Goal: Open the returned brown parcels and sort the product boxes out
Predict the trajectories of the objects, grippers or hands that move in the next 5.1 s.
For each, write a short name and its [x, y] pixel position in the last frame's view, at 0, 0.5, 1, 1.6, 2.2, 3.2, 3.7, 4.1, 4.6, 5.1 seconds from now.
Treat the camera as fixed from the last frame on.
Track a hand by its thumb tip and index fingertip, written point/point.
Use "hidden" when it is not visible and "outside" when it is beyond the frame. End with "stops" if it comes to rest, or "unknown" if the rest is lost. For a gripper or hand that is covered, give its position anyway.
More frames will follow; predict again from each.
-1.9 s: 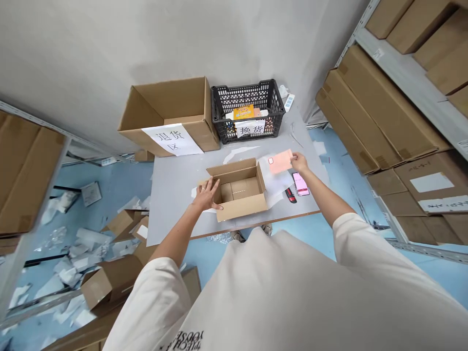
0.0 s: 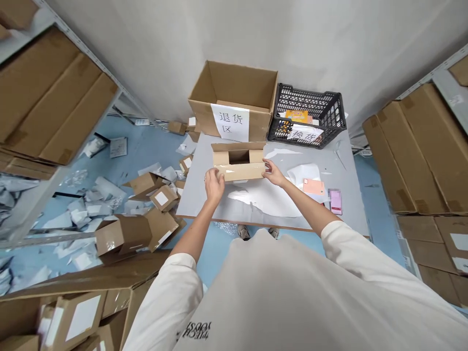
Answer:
open brown cardboard box: [239, 163] [231, 165] stops
pink product box: [313, 186] [313, 186] [313, 186] [310, 185] [302, 184] [293, 192] [285, 181] stops
left hand: [222, 176]/[220, 170] [226, 182]/[223, 169] [274, 185]/[278, 176] [302, 197]/[307, 190] [292, 202]/[295, 192] [288, 195]/[288, 192] [285, 180]/[281, 184] [281, 182]/[278, 183] [281, 175]/[277, 182] [278, 174]/[274, 179]
right hand: [260, 175]/[260, 158] [256, 171]/[257, 160] [298, 185]/[295, 180] [313, 197]/[311, 190] [308, 196]/[308, 185] [301, 190]/[302, 191] [291, 189]/[290, 185] [293, 183]/[293, 184] [286, 187]/[284, 182] [292, 184]/[291, 182]

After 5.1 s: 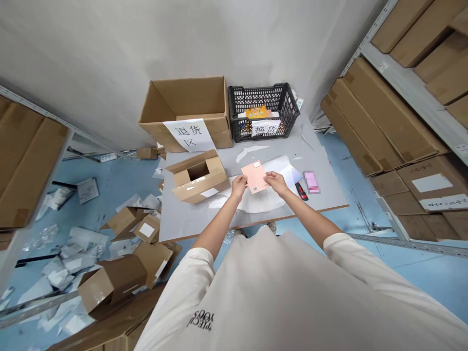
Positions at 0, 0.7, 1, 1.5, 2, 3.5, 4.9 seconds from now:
pink product box: [255, 176] [255, 178] [259, 170] [265, 140] [259, 118] stops
white wrapping sheet: [275, 169] [275, 169] [275, 169] [275, 169] [275, 169] [277, 177] [197, 170]
left hand: [248, 173]/[247, 178] [248, 173]/[249, 177] [253, 165]/[253, 170] [265, 143]/[261, 146] [261, 126]/[256, 126] [269, 178]/[273, 176] [192, 175]/[193, 171]
right hand: [263, 178]/[263, 177] [262, 184]/[262, 178] [266, 175]/[269, 175] [273, 139]/[276, 140] [267, 123]/[270, 122] [280, 179]/[279, 168] [201, 170]/[199, 167]

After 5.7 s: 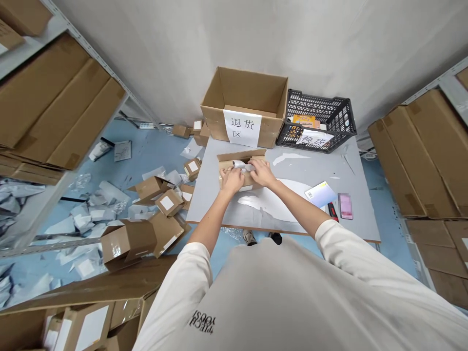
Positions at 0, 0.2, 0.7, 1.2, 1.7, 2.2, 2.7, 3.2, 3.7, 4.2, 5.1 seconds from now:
white and blue product box: [320, 194] [320, 194] [320, 194] [319, 191] [320, 187] [313, 187] [310, 192] [303, 189] [304, 189] [305, 183] [314, 169]
left hand: [241, 174]/[244, 171] [250, 170]/[252, 162] [302, 184]/[306, 180] [312, 203]/[314, 198] [315, 200]/[313, 199] [307, 192]/[302, 195] unknown
right hand: [252, 171]/[247, 165] [267, 167]/[263, 163] [311, 189]/[307, 185] [321, 204]/[318, 201] [326, 196]/[324, 195] [318, 195]/[317, 195] [313, 196]/[311, 195] [306, 196]/[303, 191] [312, 191]/[310, 189] [302, 196]/[297, 191] [318, 180]/[317, 181]

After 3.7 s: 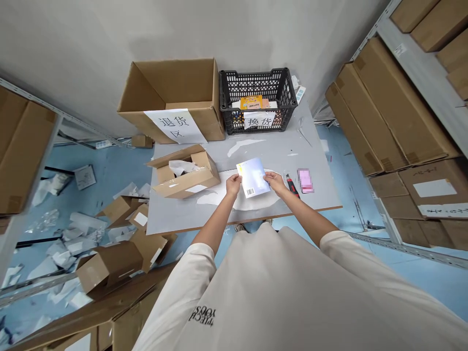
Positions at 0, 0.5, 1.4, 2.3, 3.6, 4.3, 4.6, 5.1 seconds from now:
open brown cardboard box: [186, 174] [186, 174] [186, 174] [186, 174] [196, 172] [199, 170] [170, 183] [125, 225]
white and blue product box: [253, 177] [249, 172] [253, 156] [255, 106] [241, 107] hidden hidden hidden
left hand: [243, 175]/[242, 176] [251, 173]/[249, 177] [248, 165]/[245, 165] [250, 122]/[245, 120] [186, 180]/[184, 175] [172, 203]/[169, 196] [146, 227]/[137, 220] [95, 295]/[77, 296]
right hand: [263, 177]/[262, 176] [252, 185]/[249, 181] [262, 166]/[265, 166] [264, 122]/[265, 118] [222, 171]/[223, 168] [209, 174]/[210, 173] [178, 181]/[178, 179] [116, 229]/[116, 226]

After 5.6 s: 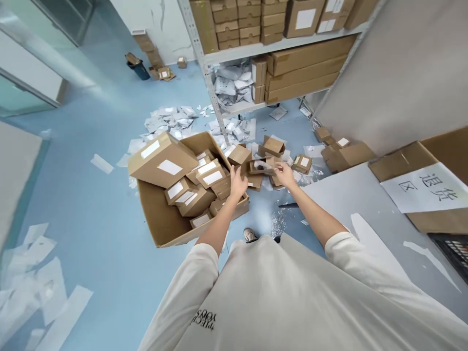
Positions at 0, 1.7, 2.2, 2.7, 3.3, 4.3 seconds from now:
small brown labelled parcel: [212, 177] [207, 175] [211, 154] [293, 160] [347, 203] [359, 214]
left hand: [248, 177]/[243, 166] [202, 184]/[197, 178] [202, 166]/[194, 155] [278, 169]/[278, 153] [335, 204]/[338, 193] [233, 187]/[232, 178]
right hand: [274, 169]/[273, 163] [215, 175]/[215, 171] [225, 158]/[225, 152] [304, 172]/[307, 163] [359, 218]/[363, 211] [252, 178]/[249, 174]

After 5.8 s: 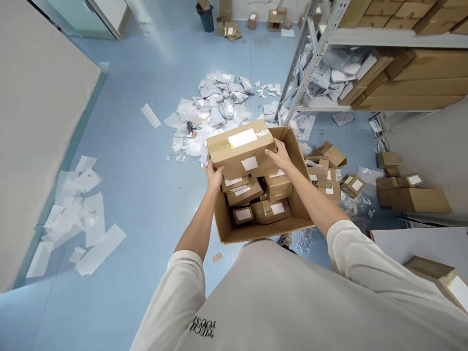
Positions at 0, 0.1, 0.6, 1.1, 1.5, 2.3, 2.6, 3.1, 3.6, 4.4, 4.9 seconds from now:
large brown labelled parcel: [243, 151] [246, 153] [319, 144] [394, 203] [415, 232] [435, 261] [441, 265] [452, 280] stops
small brown labelled parcel: [267, 161] [267, 161] [267, 161] [267, 161] [267, 161] [267, 161] [267, 161] [267, 161] [267, 161] [267, 162] [325, 157]
right hand: [263, 150]/[270, 135] [272, 149]/[279, 134] [373, 170]/[383, 150] unknown

